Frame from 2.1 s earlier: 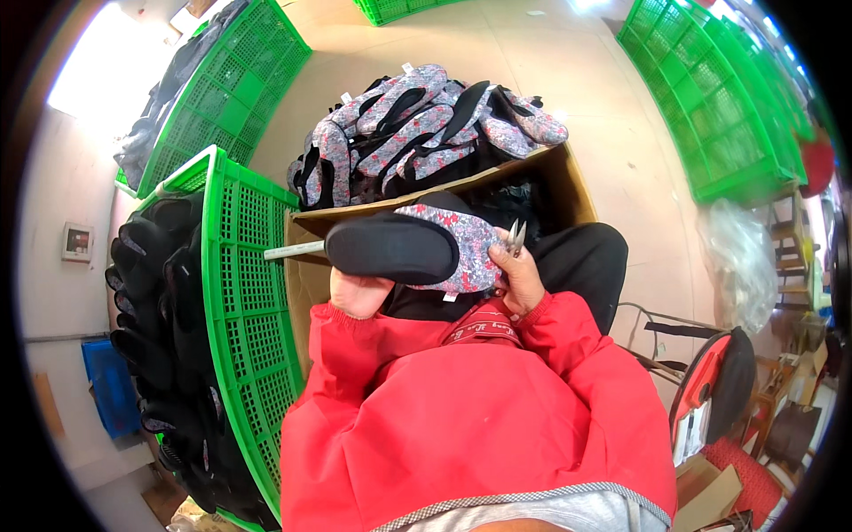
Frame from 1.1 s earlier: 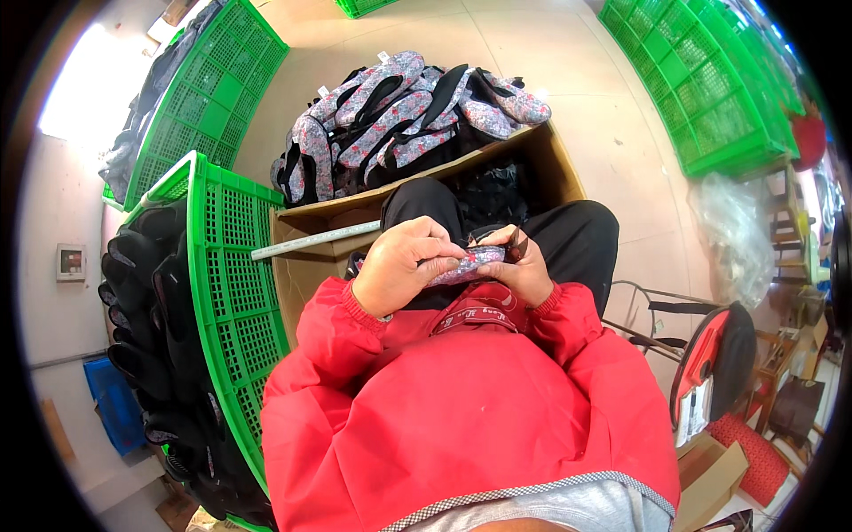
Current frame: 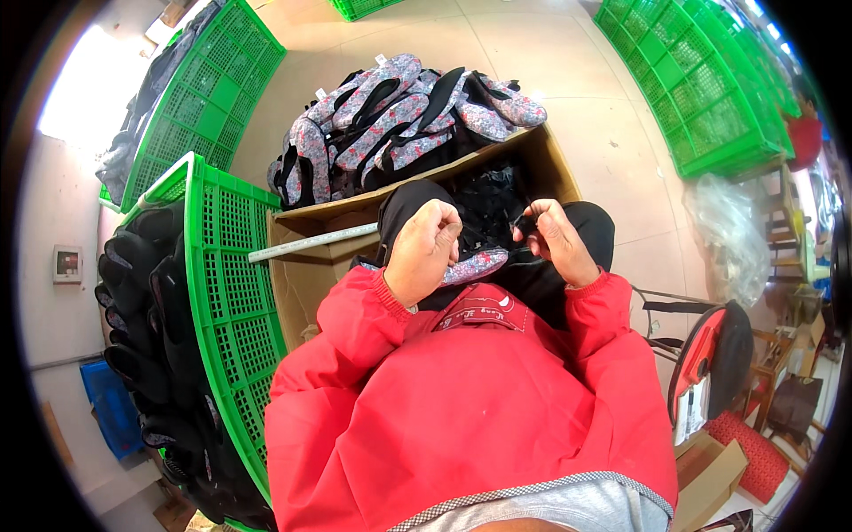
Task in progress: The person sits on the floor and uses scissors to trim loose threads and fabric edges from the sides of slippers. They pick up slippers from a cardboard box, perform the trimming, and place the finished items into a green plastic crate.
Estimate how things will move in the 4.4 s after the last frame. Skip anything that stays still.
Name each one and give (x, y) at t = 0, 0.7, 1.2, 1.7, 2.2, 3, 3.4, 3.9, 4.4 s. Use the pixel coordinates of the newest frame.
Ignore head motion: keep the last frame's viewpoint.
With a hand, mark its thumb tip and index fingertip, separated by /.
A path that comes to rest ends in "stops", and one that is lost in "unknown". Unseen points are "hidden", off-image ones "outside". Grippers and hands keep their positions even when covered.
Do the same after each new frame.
black slipper with floral lining: (455, 270) (462, 273) (461, 273) (461, 273) (455, 273) (452, 267) (447, 266) (437, 256) (433, 251)
small metal thread snips: (524, 225) (492, 252) (491, 252) (492, 252) (540, 226) (518, 257) (515, 256) (516, 249) (512, 246)
left hand: (456, 224)/(456, 229) (466, 225)/(464, 228) (465, 222)/(464, 226) (466, 223)/(465, 227) (454, 213)/(453, 216) (480, 191)/(477, 186) (475, 185)/(474, 182) (428, 210)/(432, 206) (431, 257)/(448, 234)
right hand: (539, 220)/(525, 217) (498, 264)/(498, 249) (496, 262)/(497, 249) (497, 262)/(497, 252) (519, 248)/(523, 229) (497, 277)/(497, 260) (495, 274)/(494, 258) (499, 261)/(497, 251) (502, 254)/(494, 255)

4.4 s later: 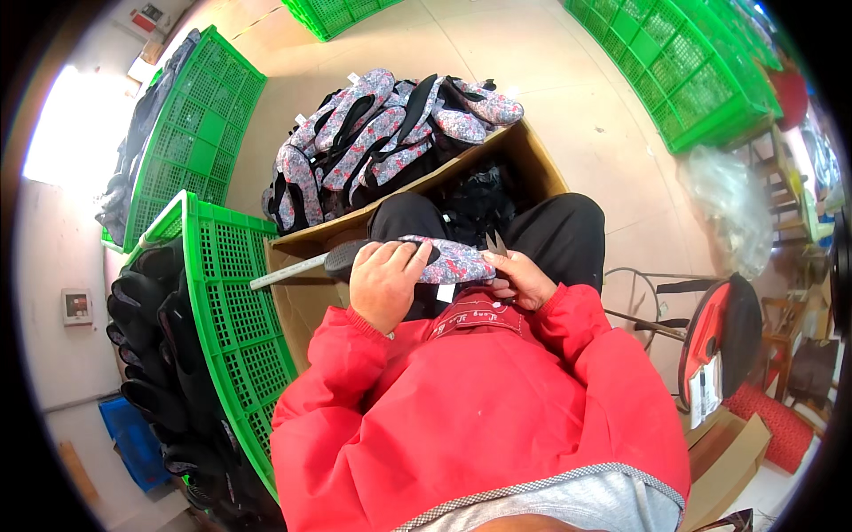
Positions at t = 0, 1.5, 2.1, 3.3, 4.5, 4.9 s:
black slipper with floral lining: (419, 262) (417, 288) (409, 255) (506, 223) (424, 258) (417, 264)
small metal thread snips: (498, 247) (484, 249) (483, 236) (556, 218) (432, 276) (429, 256)
left hand: (417, 268)/(430, 244) (404, 296)/(404, 282) (382, 286)/(395, 254) (480, 225)/(489, 226) (398, 257)/(399, 261) (391, 255)/(386, 260)
right hand: (489, 256)/(482, 259) (464, 261)/(465, 248) (487, 221)/(460, 233) (539, 222)/(534, 211) (425, 289)/(435, 274) (418, 266)/(426, 248)

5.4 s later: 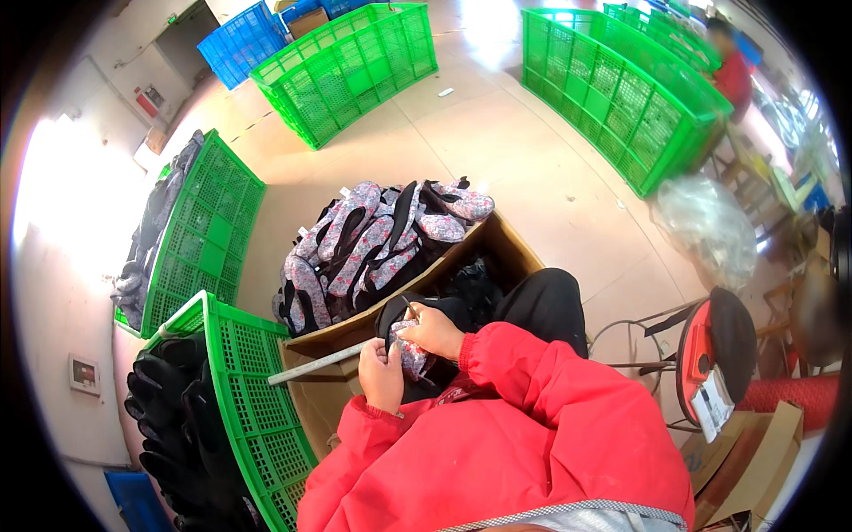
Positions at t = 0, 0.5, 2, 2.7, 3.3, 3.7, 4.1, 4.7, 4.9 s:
black slipper with floral lining: (409, 348) (406, 348) (390, 339) (397, 336) (395, 333) (388, 333) (380, 327) (386, 335) (392, 327)
small metal thread snips: (410, 311) (411, 305) (399, 326) (411, 314) (422, 307) (411, 328) (394, 336) (398, 349) (411, 352)
left hand: (393, 345)/(385, 346) (411, 364)/(403, 361) (386, 360)/(379, 358) (405, 353)/(393, 332) (398, 358)/(389, 339) (390, 347)/(384, 330) (364, 319)/(362, 318) (366, 327)/(367, 325) (369, 338)/(373, 323)
right hand: (400, 332)/(407, 325) (397, 329)/(405, 320) (392, 334)/(400, 327) (396, 335)/(404, 326) (418, 333)/(427, 311) (414, 340)/(417, 333) (399, 348)/(402, 343) (401, 358)/(401, 351) (415, 350)/(411, 333)

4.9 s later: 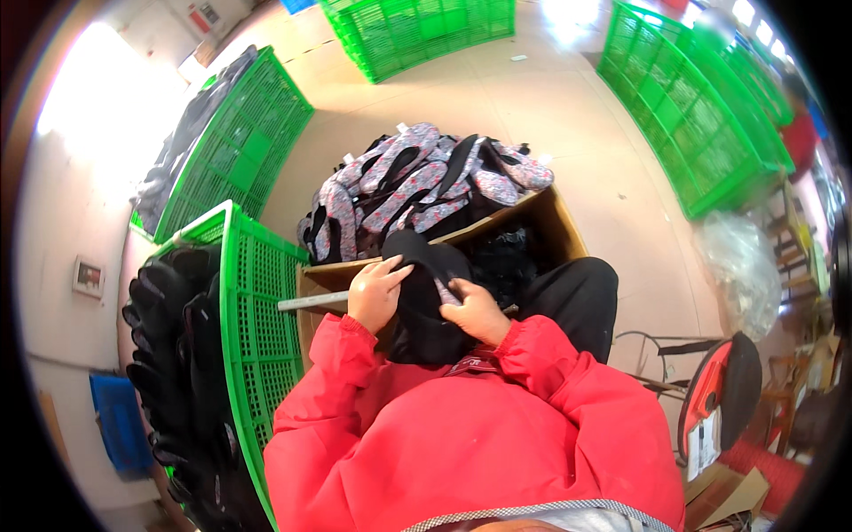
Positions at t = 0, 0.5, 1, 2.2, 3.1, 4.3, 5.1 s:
black slipper with floral lining: (426, 277) (430, 329) (411, 330) (450, 301) (165, 367) (158, 440) hidden
small metal thread snips: (441, 307) (476, 323) hidden (525, 283) (527, 282) (519, 285) (518, 292)
left hand: (398, 283)/(406, 268) (369, 285)/(385, 253) (358, 288)/(353, 281) (387, 300)/(388, 289) (181, 380)/(176, 393) (173, 428)/(160, 429) (419, 213)/(419, 201)
right hand: (445, 306)/(444, 287) (467, 353)/(461, 338) (465, 342)/(450, 323) (514, 276)/(501, 283) (511, 275)/(508, 277) (502, 285)/(500, 284) (502, 299)/(497, 292)

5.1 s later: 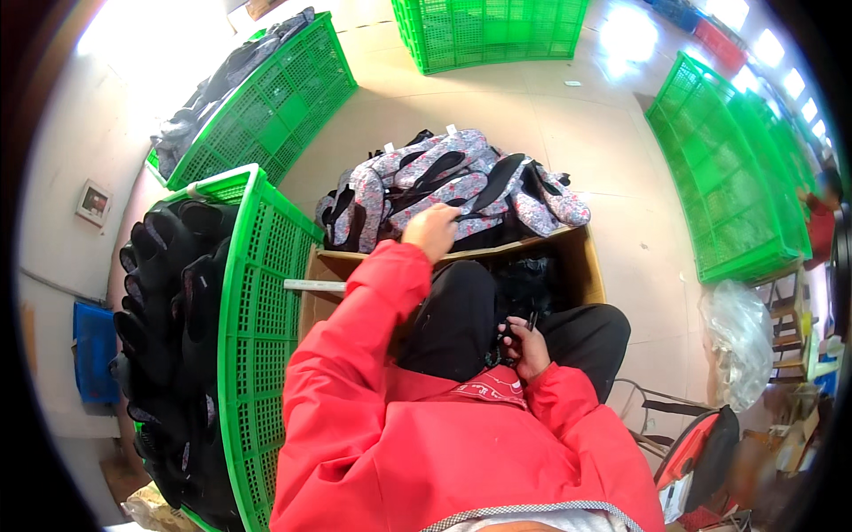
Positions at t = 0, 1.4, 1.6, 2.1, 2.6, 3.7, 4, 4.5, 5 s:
small metal thread snips: (531, 323) (516, 332) (523, 330) (538, 323) (527, 321) (523, 340) (522, 340) (522, 329) (538, 319)
black slipper with floral lining: (469, 226) (422, 366) (441, 375) (457, 369) (450, 365) (451, 363) (451, 362) (458, 357) (439, 373)
left hand: (455, 224)/(458, 211) (447, 342)/(449, 344) (467, 355)/(472, 358) (479, 367)/(481, 364) (481, 340)/(487, 337) (474, 337)/(479, 331) (475, 337)/(480, 332) (477, 345)/(473, 321) (484, 347)/(484, 324)
right hand: (515, 326)/(511, 319) (505, 332)/(492, 333) (518, 326)/(503, 340) (517, 325)/(517, 328) (520, 322)/(509, 323) (484, 354)/(487, 346) (484, 353)/(487, 347) (508, 327)/(502, 334) (516, 315)/(520, 322)

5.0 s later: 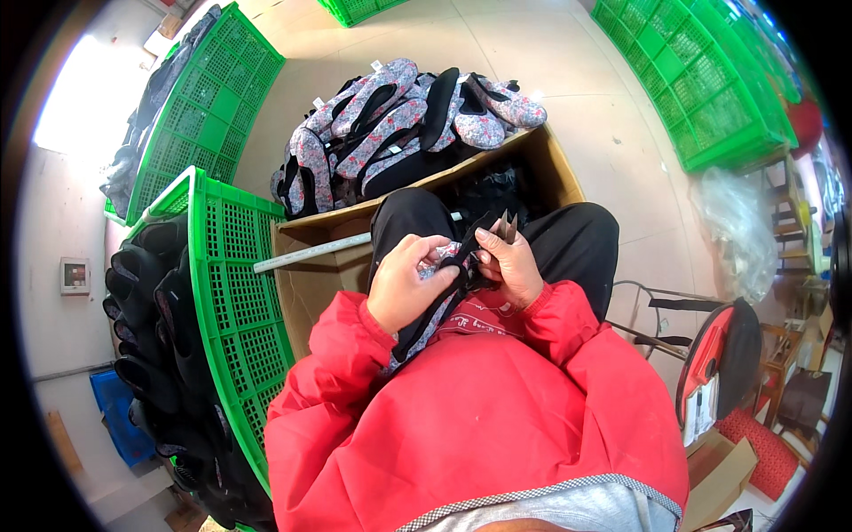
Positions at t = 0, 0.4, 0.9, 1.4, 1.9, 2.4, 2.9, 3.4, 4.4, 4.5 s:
small metal thread snips: (507, 230) (509, 230) (493, 246) (470, 257) (496, 237) (518, 204) (536, 202) (497, 243) (533, 222) (532, 213)
black fabric strip: (473, 243) (474, 241) (479, 255) (480, 259) (481, 263) (489, 224) (514, 229) (508, 232) (494, 237) (506, 235)
left hand: (453, 273)/(447, 248) (450, 249)/(449, 250) (450, 240)/(451, 240) (457, 239)/(457, 239) (445, 223)/(446, 221) (466, 254)/(456, 252) (461, 248)/(459, 252) (453, 248)/(454, 250) (475, 258)/(470, 261) (473, 252)/(471, 258)
right hand: (481, 231)/(488, 238) (483, 232)/(489, 238) (495, 244)/(491, 241) (474, 262)/(477, 259) (478, 248)/(476, 243) (484, 214)/(492, 196) (536, 207)/(512, 210) (478, 261)/(471, 250) (512, 226)/(508, 228) (532, 214)/(519, 214)

